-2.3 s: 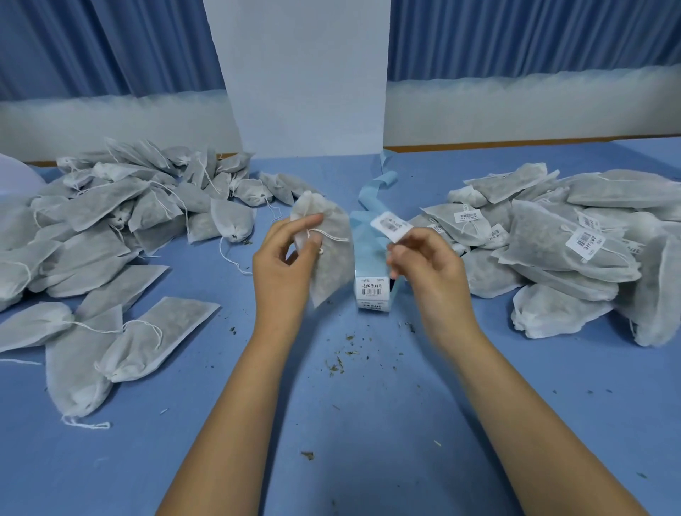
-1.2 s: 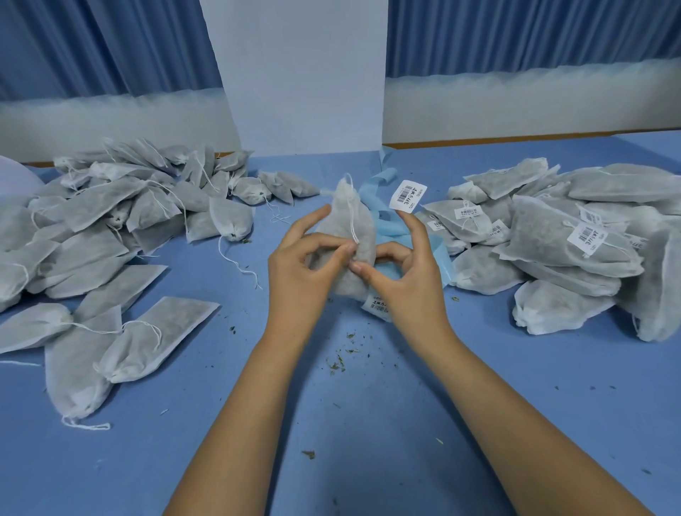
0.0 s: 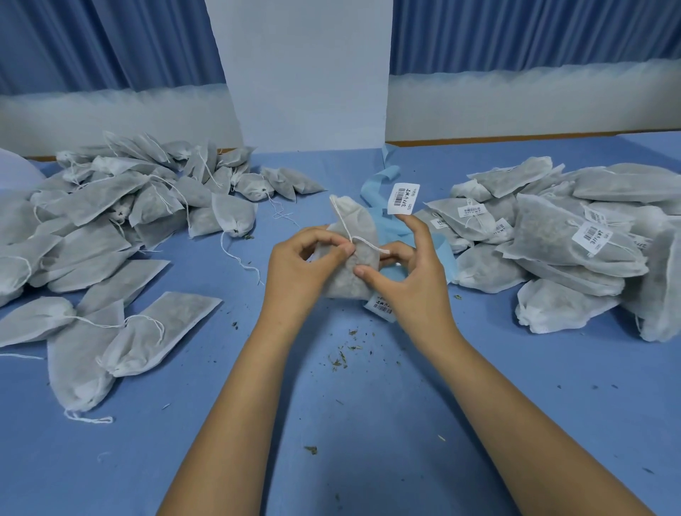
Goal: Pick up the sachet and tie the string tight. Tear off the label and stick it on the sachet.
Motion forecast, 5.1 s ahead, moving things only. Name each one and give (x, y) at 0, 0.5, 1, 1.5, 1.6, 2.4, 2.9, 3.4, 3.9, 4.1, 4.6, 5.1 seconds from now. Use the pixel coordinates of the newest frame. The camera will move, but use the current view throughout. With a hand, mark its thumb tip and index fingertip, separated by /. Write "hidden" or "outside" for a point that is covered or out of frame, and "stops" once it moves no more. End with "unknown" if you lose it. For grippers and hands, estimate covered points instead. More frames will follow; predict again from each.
white drawstring sachet: (351, 250) (347, 255) (346, 257) (353, 262) (352, 262) (379, 247) (493, 195) (615, 192) stops
white drawstring sachet: (233, 214) (233, 214) (233, 214) (233, 214) (233, 214) (233, 214) (233, 214) (233, 214) (233, 214) (230, 213) (320, 291) (293, 291)
white barcode label: (402, 199) (407, 199) (385, 224) (364, 256) (365, 254) (383, 239) (502, 188) (629, 185) stops
left hand: (349, 249)/(347, 246) (352, 258)/(365, 250) (360, 261)/(357, 217) (376, 274)/(377, 223) (375, 266)/(375, 222) (398, 244)/(405, 205) (526, 191)/(535, 142) (521, 217)/(537, 208) (248, 262)/(243, 257) (240, 255)/(247, 257) (347, 249)/(357, 228) (366, 263)/(365, 265)
right hand: (351, 267)/(393, 210) (354, 268)/(397, 211) (390, 236)/(396, 240) (371, 255)/(379, 266) (370, 255)/(380, 267) (407, 232)/(405, 236) (529, 232)/(525, 238) (505, 215)/(500, 203) (382, 242)/(381, 241) (373, 244)/(372, 243) (349, 260)/(358, 232) (385, 235)/(379, 236)

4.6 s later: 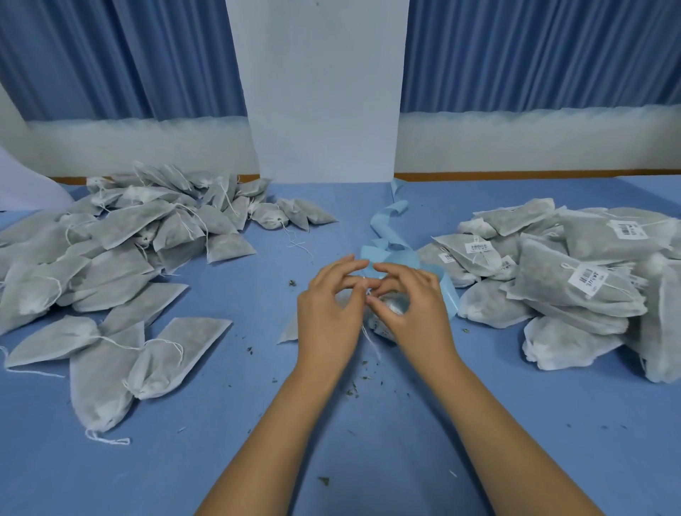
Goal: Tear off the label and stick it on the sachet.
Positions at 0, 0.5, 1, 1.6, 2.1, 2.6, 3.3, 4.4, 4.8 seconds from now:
white drawstring sachet: (335, 321) (311, 321) (337, 333) (348, 345) (345, 341) (348, 344) (345, 342) (347, 347) (346, 349)
left hand: (362, 282)/(372, 264) (379, 296)/(379, 298) (369, 288)/(374, 298) (381, 304)/(385, 307) (368, 293)/(374, 297) (372, 294)/(377, 297) (358, 280)/(360, 288) (363, 283)/(370, 300) (367, 288)/(380, 283)
right hand: (363, 293)/(372, 266) (398, 271)/(392, 271) (419, 262)/(417, 266) (394, 272)/(390, 280) (397, 281)/(397, 281) (393, 285)/(393, 283) (365, 288)/(371, 301) (367, 287)/(376, 291) (391, 280)/(389, 286)

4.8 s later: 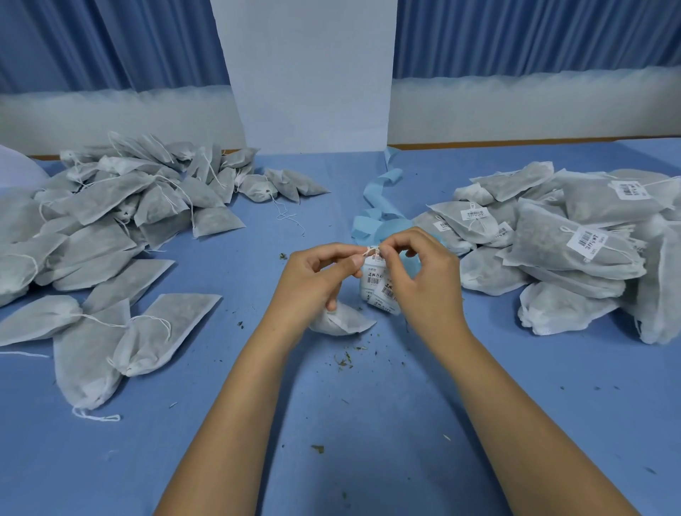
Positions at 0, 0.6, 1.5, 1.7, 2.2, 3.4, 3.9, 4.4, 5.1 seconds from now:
white drawstring sachet: (338, 319) (329, 311) (317, 304) (326, 298) (305, 264) (341, 254) (343, 256) (307, 266) (333, 244)
roll of barcode labels with blue backing: (382, 286) (382, 286) (382, 286) (382, 286) (387, 280) (373, 304) (376, 303) (376, 279) (383, 279)
white barcode label: hidden hidden hidden hidden hidden (369, 273) (371, 272) (316, 237) (374, 244)
left hand: (359, 256)/(373, 251) (342, 249)/(342, 254) (299, 242)/(316, 262) (305, 252)/(326, 257) (305, 243)/(296, 218) (364, 275)/(364, 268) (370, 277)/(368, 270) (305, 230)/(311, 229) (366, 258)/(362, 242)
right hand: (385, 247)/(382, 253) (390, 244)/(384, 248) (326, 290)/(329, 295) (332, 298)/(335, 302) (401, 274)/(433, 302) (364, 281)/(370, 289) (367, 275)/(374, 289) (383, 253)/(371, 270) (382, 251)/(374, 266)

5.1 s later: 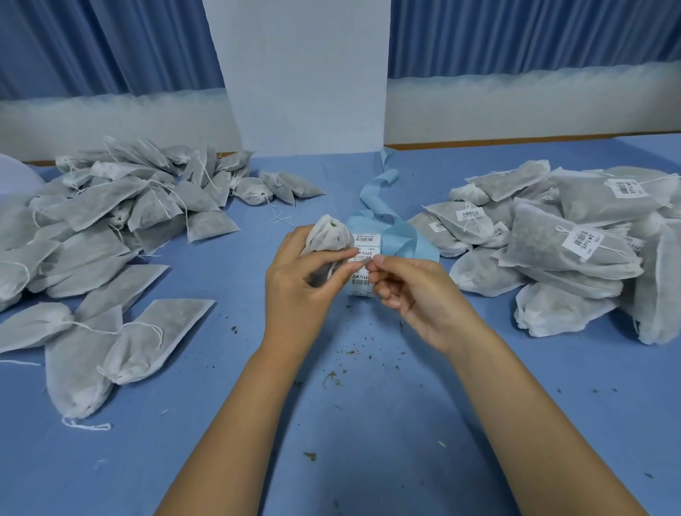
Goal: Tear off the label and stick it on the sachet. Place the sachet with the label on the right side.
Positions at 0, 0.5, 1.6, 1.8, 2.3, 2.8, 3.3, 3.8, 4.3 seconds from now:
white drawstring sachet: (325, 247) (325, 245) (343, 251) (342, 251) (340, 263) (345, 218) (525, 191) stops
roll of barcode labels with blue backing: (365, 277) (365, 277) (365, 277) (365, 277) (365, 277) (365, 277) (365, 277) (365, 277) (359, 261)
white barcode label: (366, 247) (375, 253) (353, 264) (354, 264) (345, 257) (352, 212) (567, 170) hidden hidden
left hand: (357, 261)/(354, 245) (352, 257)/(355, 233) (348, 283)/(372, 237) (366, 270)/(370, 236) (353, 264)/(354, 226) (362, 215)/(361, 181) (468, 187)/(471, 155) (274, 243)/(260, 226) (251, 231)/(209, 223)
right hand: (374, 254)/(365, 269) (393, 259)/(387, 261) (355, 261)/(361, 262) (354, 262)/(363, 264) (355, 262)/(368, 251) (355, 257)/(369, 225) (523, 195)/(511, 197) (396, 231)/(388, 228) (351, 257)/(347, 240)

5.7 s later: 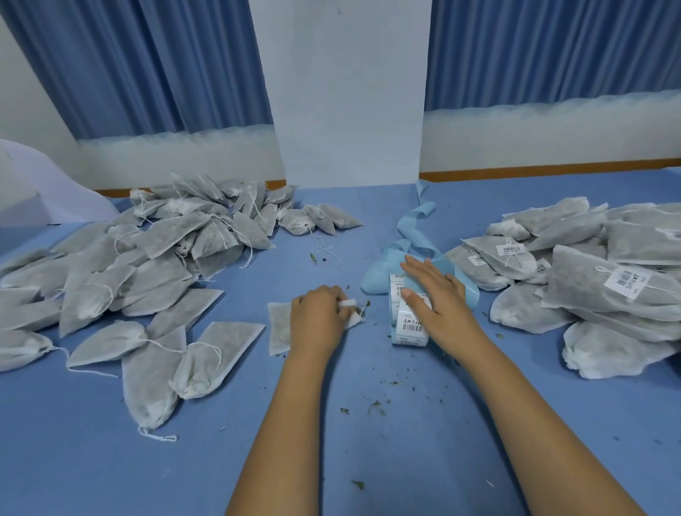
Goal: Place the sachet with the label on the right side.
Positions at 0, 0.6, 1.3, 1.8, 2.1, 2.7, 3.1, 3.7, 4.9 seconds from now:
white drawstring sachet: (309, 325) (360, 330) (369, 326) (370, 320) (350, 337) (347, 341) (348, 336) (369, 342) (375, 347)
left hand: (345, 299)/(343, 299) (376, 276)/(383, 289) (375, 273)/(396, 268) (377, 267)/(390, 288) (393, 300)/(392, 306) (386, 294)/(386, 303) (373, 277)/(387, 263) (402, 286)/(405, 288) (395, 278)/(400, 290)
right hand: (402, 288)/(398, 261) (395, 291)/(386, 277) (416, 278)/(406, 295) (408, 290)/(405, 289) (439, 271)/(436, 273) (461, 263)/(455, 265) (398, 295)/(394, 298) (418, 279)/(419, 283) (407, 279)/(411, 287)

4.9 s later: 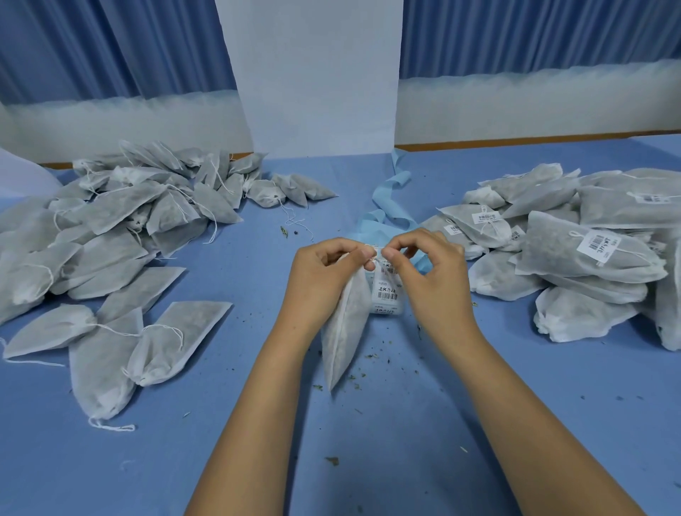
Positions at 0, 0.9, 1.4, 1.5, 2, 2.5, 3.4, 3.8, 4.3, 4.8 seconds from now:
white drawstring sachet: (347, 321) (332, 325) (321, 331) (316, 314) (330, 270) (313, 239) (340, 258) (339, 245) (339, 252) (360, 260)
white barcode label: hidden hidden hidden hidden hidden hidden (371, 261) (372, 252) (408, 241) (421, 190)
left hand: (369, 247)/(375, 261) (363, 244)/(371, 256) (359, 297)/(367, 284) (345, 271)/(358, 262) (305, 217)/(323, 202) (310, 239)/(328, 241) (354, 258)/(364, 255) (359, 246)/(362, 247) (334, 246)/(352, 218) (358, 254)/(361, 211)
right hand: (381, 248)/(386, 256) (410, 243)/(405, 251) (430, 237)/(423, 238) (424, 235)/(418, 239) (340, 287)/(339, 290) (394, 287)/(421, 282) (388, 278)/(385, 276) (394, 236)/(380, 267) (421, 245)/(414, 262) (369, 264)/(405, 199)

